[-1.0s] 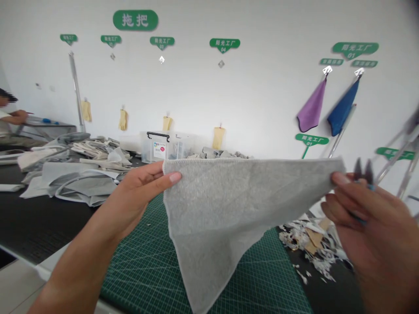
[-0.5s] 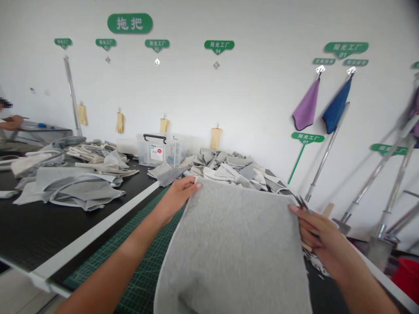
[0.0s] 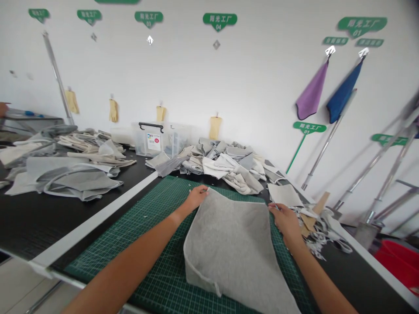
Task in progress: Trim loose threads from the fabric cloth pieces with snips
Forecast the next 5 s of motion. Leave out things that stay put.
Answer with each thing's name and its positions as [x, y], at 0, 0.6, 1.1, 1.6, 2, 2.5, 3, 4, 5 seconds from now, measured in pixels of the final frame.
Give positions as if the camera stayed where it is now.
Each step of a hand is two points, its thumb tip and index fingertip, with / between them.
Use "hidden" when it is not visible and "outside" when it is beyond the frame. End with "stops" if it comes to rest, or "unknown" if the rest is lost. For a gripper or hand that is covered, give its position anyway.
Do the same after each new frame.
grey hemmed cloth: [234, 249] [234, 256] stops
blue-handled thread snips: [275, 206] [229, 204] stops
left hand: [209, 193]/[210, 193] [220, 201]/[221, 204] [221, 202]/[224, 204] stops
right hand: [270, 206]/[271, 208] [225, 203]/[226, 205] [226, 204]/[226, 208] [228, 202]/[228, 208] [226, 205]/[224, 207] [226, 205]/[225, 209] stops

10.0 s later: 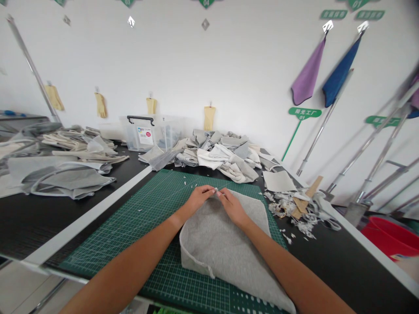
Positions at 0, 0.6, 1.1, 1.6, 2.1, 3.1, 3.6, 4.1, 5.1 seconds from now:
grey hemmed cloth: [230, 244] [229, 244] [229, 244] [230, 243] [230, 243] [245, 206] [243, 191] [221, 169] [225, 173]
blue-handled thread snips: [222, 194] [222, 194] [222, 194] [224, 193] [226, 193] [347, 140] [360, 136] [339, 127] [348, 103]
left hand: [215, 191]/[217, 192] [216, 192]/[218, 194] [216, 193]/[218, 194] [217, 192]/[219, 193] [217, 191]/[218, 189] [174, 190]/[173, 191] [148, 149]/[156, 154] [139, 105]/[140, 106] [148, 92]/[150, 105]
right hand: [220, 193]/[219, 198] [220, 193]/[219, 198] [220, 194]/[219, 198] [221, 192]/[222, 199] [220, 192]/[221, 196] [317, 140]/[321, 142] [336, 142]/[357, 155] [313, 132]/[317, 134] [317, 114]/[319, 121]

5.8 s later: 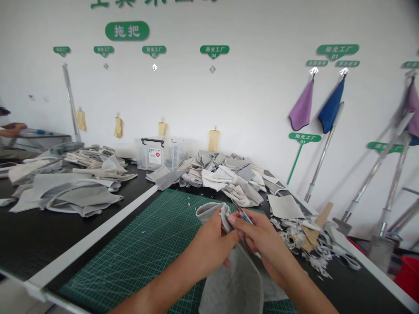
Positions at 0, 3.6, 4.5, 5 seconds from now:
grey hemmed cloth: [234, 275] [94, 196] stops
blue-handled thread snips: [244, 216] [249, 211] [259, 171] [265, 182]
large off-white cloth: [242, 194] [242, 194] [242, 192] [237, 230]
left hand: [244, 231]/[241, 219] [161, 197]/[159, 194] [167, 200]/[171, 200] [210, 213]/[217, 205]
right hand: [232, 214]/[232, 224] [245, 211]/[245, 211] [254, 172]/[256, 174] [251, 183]/[255, 188]

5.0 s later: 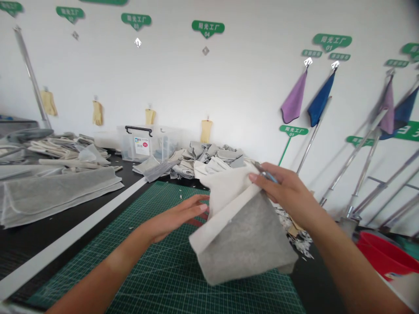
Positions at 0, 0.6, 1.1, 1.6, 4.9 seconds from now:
blue-handled thread snips: [266, 174] [256, 239] [269, 242] hidden hidden
large off-white cloth: [239, 227] [209, 257] [206, 238] [244, 235] [209, 256]
left hand: [205, 207]/[213, 199] [204, 204]/[206, 201] [180, 162]/[183, 160] [128, 157]/[126, 153] [116, 281]/[132, 280]
right hand: [252, 175]/[255, 180] [246, 236]/[244, 231] [260, 242]/[257, 245] unknown

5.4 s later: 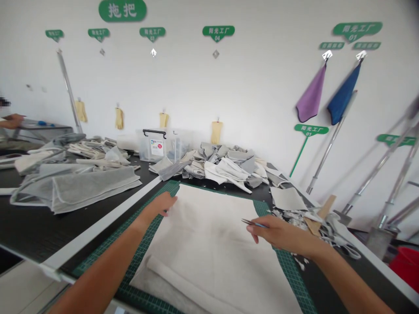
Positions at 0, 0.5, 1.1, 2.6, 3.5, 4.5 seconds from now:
blue-handled thread snips: [255, 224] [211, 200] [213, 197] stops
right hand: [250, 224]/[256, 241] [207, 199]/[208, 207] [210, 204]/[206, 198] [207, 201]/[210, 203] stops

